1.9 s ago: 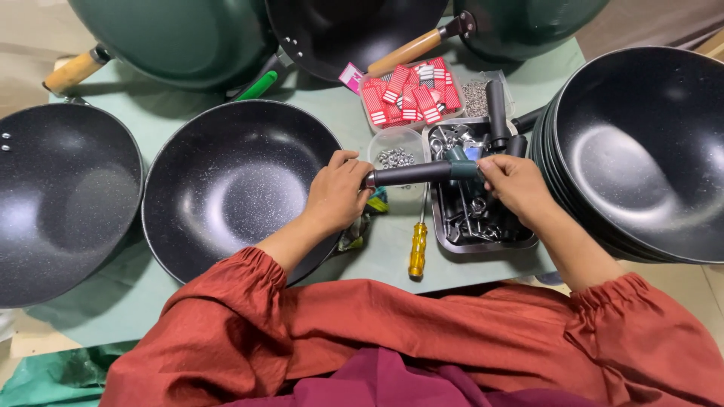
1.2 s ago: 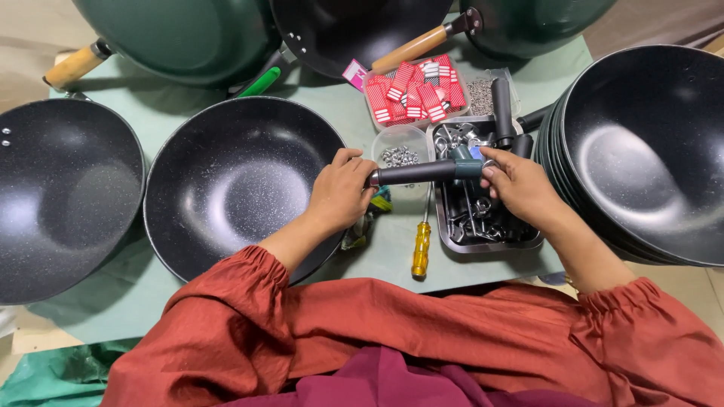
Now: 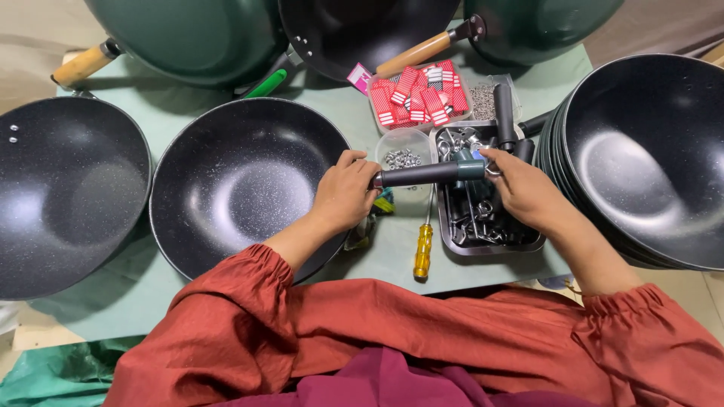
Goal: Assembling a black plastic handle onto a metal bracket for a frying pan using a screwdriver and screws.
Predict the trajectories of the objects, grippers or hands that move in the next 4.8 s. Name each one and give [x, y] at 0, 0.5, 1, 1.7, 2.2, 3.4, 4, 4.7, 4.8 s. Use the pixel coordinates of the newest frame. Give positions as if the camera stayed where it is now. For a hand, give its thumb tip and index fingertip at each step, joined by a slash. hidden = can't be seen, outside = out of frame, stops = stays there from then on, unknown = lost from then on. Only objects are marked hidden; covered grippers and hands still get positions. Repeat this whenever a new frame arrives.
right hand: [497, 175]/[480, 146] [489, 169]/[487, 159] [495, 174]/[485, 155] [496, 172]/[488, 165] [492, 168]/[489, 163] [492, 175]/[491, 162] [490, 170]/[482, 153] [492, 181]/[486, 164] [489, 178]/[484, 169]

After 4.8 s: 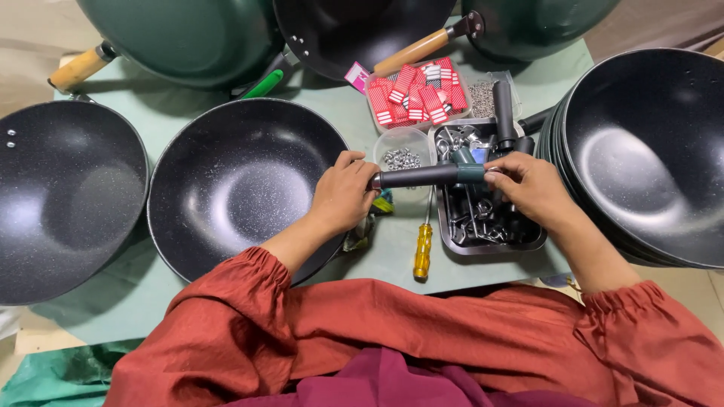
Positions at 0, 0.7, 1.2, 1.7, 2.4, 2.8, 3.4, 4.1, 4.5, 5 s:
right hand: [488, 176]/[483, 167] [486, 184]/[484, 161] [492, 167]/[490, 159] [496, 158]/[484, 167] [490, 167]/[484, 171] [487, 161]/[487, 154] [489, 162]/[485, 166] [490, 166]/[484, 164] [487, 163]/[487, 153] [490, 172]/[487, 150]

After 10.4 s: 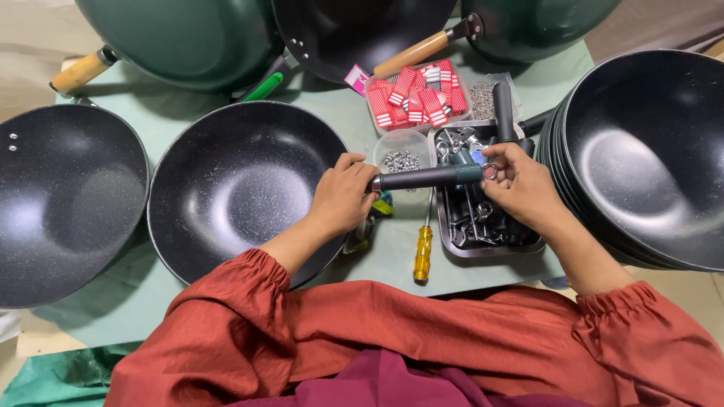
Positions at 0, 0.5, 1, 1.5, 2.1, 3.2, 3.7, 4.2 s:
right hand: [487, 186]/[485, 153] [486, 175]/[480, 154] [489, 166]/[487, 155] [489, 183]/[484, 159] [488, 168]/[482, 175] [485, 160]/[484, 186] [481, 156]/[482, 181] [469, 156]/[460, 164]

